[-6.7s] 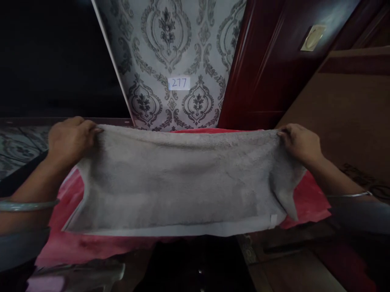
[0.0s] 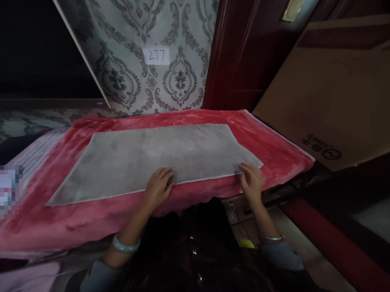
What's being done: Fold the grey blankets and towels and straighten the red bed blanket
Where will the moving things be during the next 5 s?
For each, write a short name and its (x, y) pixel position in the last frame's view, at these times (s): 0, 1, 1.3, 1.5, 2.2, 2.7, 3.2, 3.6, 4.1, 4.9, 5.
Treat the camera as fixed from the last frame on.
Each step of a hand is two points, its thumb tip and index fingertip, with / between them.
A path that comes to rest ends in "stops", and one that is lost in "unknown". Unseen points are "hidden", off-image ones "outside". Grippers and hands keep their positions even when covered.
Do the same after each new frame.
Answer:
grey towel: (163, 156) (172, 154) (171, 154) (172, 153) (167, 159) (167, 159) (167, 159) (165, 161) (163, 154) stops
left hand: (173, 182)/(175, 174) (176, 176)/(179, 176) (175, 179)/(179, 180) (176, 180)/(180, 180) (173, 181)/(179, 180) (178, 185)/(181, 184) (141, 190)/(146, 185) (141, 190)/(145, 188) (110, 189)/(113, 187) (129, 170)/(127, 160) (135, 171)/(134, 160)
right hand: (241, 172)/(237, 168) (228, 170)/(223, 170) (230, 171)/(225, 173) (230, 172)/(225, 172) (253, 170)/(243, 158) (204, 183)/(196, 175) (180, 185)/(175, 181) (182, 182)/(178, 183) (202, 174)/(198, 171) (211, 164)/(211, 154) (216, 163)/(216, 153)

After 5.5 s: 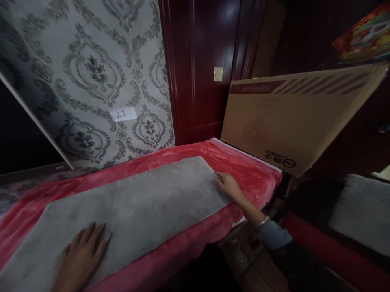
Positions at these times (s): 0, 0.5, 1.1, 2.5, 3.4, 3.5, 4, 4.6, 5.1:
grey towel: (135, 213) (139, 206) (141, 204) (148, 211) stops
left hand: (105, 236)/(104, 226) (143, 198)/(142, 189) (144, 199)/(143, 190) (146, 201)/(140, 193) (118, 204)/(115, 195) (140, 191)/(137, 181) (132, 192)/(131, 184) (77, 217)/(74, 212) (54, 260)/(46, 248)
right hand: (216, 180)/(213, 173) (205, 165)/(206, 166) (207, 164)/(207, 166) (204, 187)/(204, 177) (186, 181)/(186, 173) (165, 180)/(165, 172) (172, 176)/(172, 170) (195, 174)/(196, 167) (208, 187)/(211, 178)

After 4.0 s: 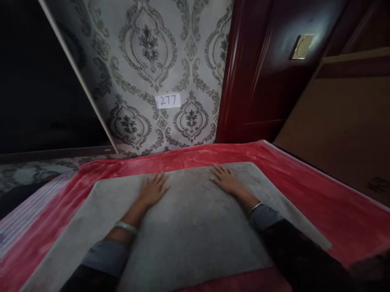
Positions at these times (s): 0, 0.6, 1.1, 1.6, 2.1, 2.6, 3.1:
left hand: (168, 186)/(166, 176) (118, 200)/(116, 193) (97, 241)/(93, 223) (78, 276)/(84, 254) outside/(156, 276) outside/(149, 288) outside
right hand: (211, 178)/(211, 169) (243, 183)/(243, 173) (263, 206)/(265, 193) (292, 230)/(286, 214) (189, 287)/(180, 270) (174, 285)/(167, 280) outside

